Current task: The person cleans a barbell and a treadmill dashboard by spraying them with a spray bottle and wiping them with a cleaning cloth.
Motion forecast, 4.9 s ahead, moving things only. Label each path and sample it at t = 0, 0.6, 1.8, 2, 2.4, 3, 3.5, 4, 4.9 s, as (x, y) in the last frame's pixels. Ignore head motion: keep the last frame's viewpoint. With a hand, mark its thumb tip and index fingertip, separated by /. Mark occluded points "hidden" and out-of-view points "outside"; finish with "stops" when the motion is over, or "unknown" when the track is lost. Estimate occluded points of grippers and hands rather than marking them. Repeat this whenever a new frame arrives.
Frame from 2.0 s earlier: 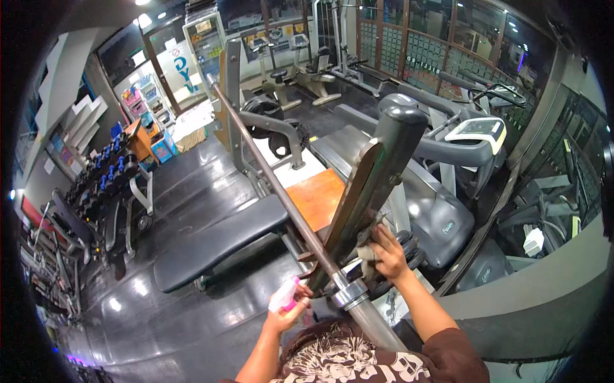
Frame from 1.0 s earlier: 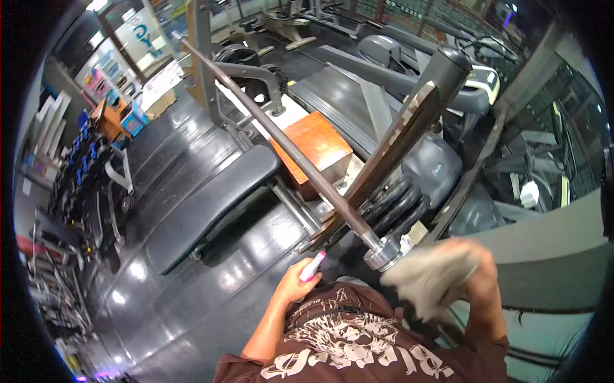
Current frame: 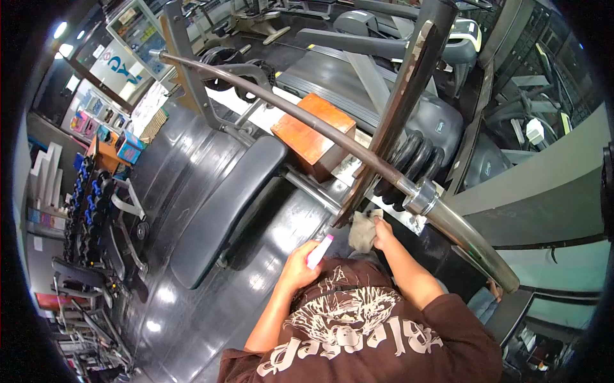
pink and clear spray bottle: (319, 253) (301, 253) (287, 258) (282, 260) (288, 254) (282, 260) (296, 248) (297, 253) (292, 255)
beige cleaning cloth: (364, 231) (368, 203) (348, 230) (354, 218) (378, 191) (357, 214) (362, 189) (373, 197) (372, 182)
left hand: (324, 257)/(322, 249) (311, 258)/(305, 253) (297, 262)/(293, 254) (292, 262)/(287, 255) (299, 259)/(295, 253) (293, 266)/(288, 260) (307, 254)/(303, 246) (310, 260)/(305, 254) (306, 261)/(299, 256)
right hand: (374, 216)/(367, 216) (391, 192)/(387, 184) (359, 214)/(354, 212) (362, 205)/(354, 199) (407, 194)/(389, 182) (364, 200)/(359, 196) (352, 198)/(354, 188) (372, 208)/(373, 195) (371, 176)/(376, 163)

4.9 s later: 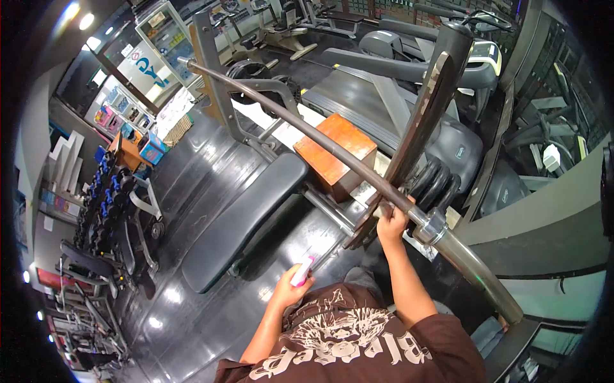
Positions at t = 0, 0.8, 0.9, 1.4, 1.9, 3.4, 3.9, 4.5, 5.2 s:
pink and clear spray bottle: (302, 273) (287, 276) (287, 275) (299, 269) (292, 273) (325, 260) (302, 259) (226, 262) (227, 266)
beige cleaning cloth: (386, 209) (358, 247) (361, 246) (387, 229) (375, 232) (388, 241) (380, 230) (331, 254) (292, 220)
left hand: (315, 280)/(309, 274) (300, 284)/(294, 279) (300, 280)/(294, 275) (312, 275)/(308, 269) (306, 277)/(300, 272) (339, 263)/(333, 258) (318, 262)/(311, 256) (238, 263)/(233, 257) (234, 266)/(232, 265)
right hand: (385, 203)/(391, 191) (368, 241)/(363, 238) (370, 236)/(364, 230) (409, 226)/(410, 219) (386, 216)/(383, 212) (406, 235)/(399, 235) (398, 220)/(385, 218) (344, 248)/(329, 243) (305, 198)/(293, 199)

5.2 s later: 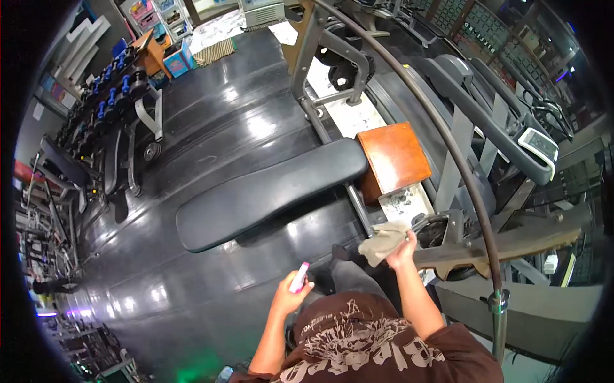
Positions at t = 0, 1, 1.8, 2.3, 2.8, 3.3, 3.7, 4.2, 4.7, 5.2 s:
pink and clear spray bottle: (299, 279) (339, 232) (339, 232) (337, 232) (331, 233) (332, 234) (310, 254) (246, 289) (167, 291) (118, 229)
beige cleaning cloth: (383, 243) (356, 195) (361, 215) (359, 189) (366, 237) (350, 201) (360, 252) (303, 252) (208, 224) (141, 184)
left hand: (313, 283)/(306, 279) (343, 230)/(341, 230) (344, 230)/(341, 230) (341, 230)/(338, 230) (336, 230)/(333, 230) (336, 231)/(334, 231) (317, 249)/(314, 248) (254, 283)/(250, 284) (170, 281)/(167, 282) (123, 222)/(122, 222)
right hand: (408, 229)/(391, 222) (355, 192)/(360, 191) (361, 219)/(360, 212) (349, 191)/(346, 184) (368, 240)/(364, 237) (350, 208)/(348, 204) (358, 253)/(363, 253) (297, 249)/(305, 250) (208, 207)/(206, 215) (146, 164)/(139, 177)

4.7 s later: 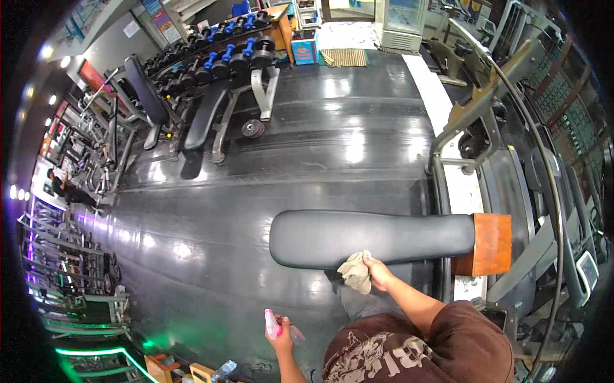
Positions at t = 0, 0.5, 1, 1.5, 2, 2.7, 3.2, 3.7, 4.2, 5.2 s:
pink and clear spray bottle: (276, 327) (234, 237) (206, 185) (181, 135) (218, 99) (290, 45) (339, 32) (396, 31) (432, 36) (407, 30)
beige cleaning cloth: (356, 272) (294, 196) (267, 187) (234, 156) (268, 107) (310, 52) (366, 47) (425, 52) (453, 54) (461, 106)
left hand: (286, 318)/(279, 317) (248, 233)/(244, 230) (214, 186)/(214, 184) (188, 134)/(189, 132) (225, 99)/(226, 97) (294, 48)/(296, 47) (344, 35)/(344, 36) (398, 33)/(399, 34) (432, 36)/(432, 39) (411, 33)/(411, 33)
right hand: (365, 255)/(354, 260) (309, 175)/(290, 184) (279, 177)/(271, 179) (237, 151)/(244, 152) (274, 98)/(275, 101) (310, 47)/(312, 52) (370, 43)/(370, 47) (427, 50)/(431, 53) (451, 51)/(457, 57) (453, 102)/(456, 107)

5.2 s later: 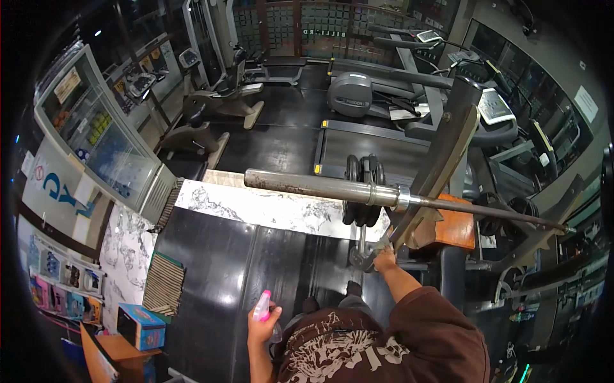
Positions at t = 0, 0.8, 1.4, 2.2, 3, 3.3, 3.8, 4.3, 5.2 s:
pink and clear spray bottle: (265, 311) (263, 302) (254, 298) (234, 302) (199, 289) (172, 264) (142, 203) (144, 157) (187, 109)
beige cleaning cloth: (381, 248) (385, 232) (385, 232) (377, 214) (305, 255) (257, 236) (212, 191) (205, 166) (242, 119)
left hand: (280, 310)/(273, 305) (278, 299)/(273, 296) (268, 294)/(264, 291) (246, 297)/(242, 295) (209, 282)/(206, 281) (180, 256)/(179, 256) (149, 196)/(148, 197) (150, 155)/(151, 155) (194, 107)/(193, 107)
right hand: (376, 259)/(378, 255) (376, 248)/(378, 245) (375, 248)/(378, 246) (372, 228)/(372, 224) (305, 258)/(303, 253) (259, 234)/(254, 231) (218, 190)/(212, 187) (207, 165)/(207, 161) (246, 118)/(244, 117)

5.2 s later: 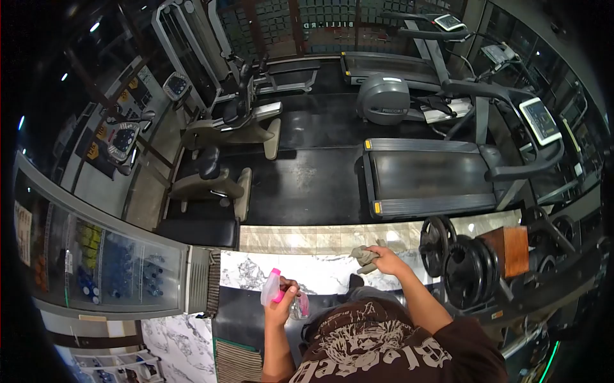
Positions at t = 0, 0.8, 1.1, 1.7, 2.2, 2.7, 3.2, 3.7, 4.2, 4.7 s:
pink and clear spray bottle: (280, 294) (369, 139) (392, 135) (418, 139) (389, 141) (385, 138) (422, 133) (454, 131) (454, 133) (485, 145)
beige cleaning cloth: (366, 258) (418, 190) (432, 176) (455, 167) (427, 154) (411, 140) (444, 125) (468, 133) (475, 131) (496, 143)
left hand: (295, 288)/(287, 283) (387, 144)/(383, 137) (406, 138)/(398, 132) (426, 139)/(418, 134) (396, 141)/(389, 139) (391, 136)/(384, 134) (428, 132)/(422, 130) (458, 131)/(455, 129) (458, 133)/(454, 130) (488, 145)/(485, 143)
right hand: (375, 260)/(364, 251) (425, 194)/(418, 186) (440, 182)/(433, 173) (459, 169)/(453, 163) (433, 156)/(426, 150) (417, 140)/(409, 135) (448, 124)/(442, 120) (468, 127)/(464, 128) (475, 128)/(471, 128) (496, 140)/(492, 139)

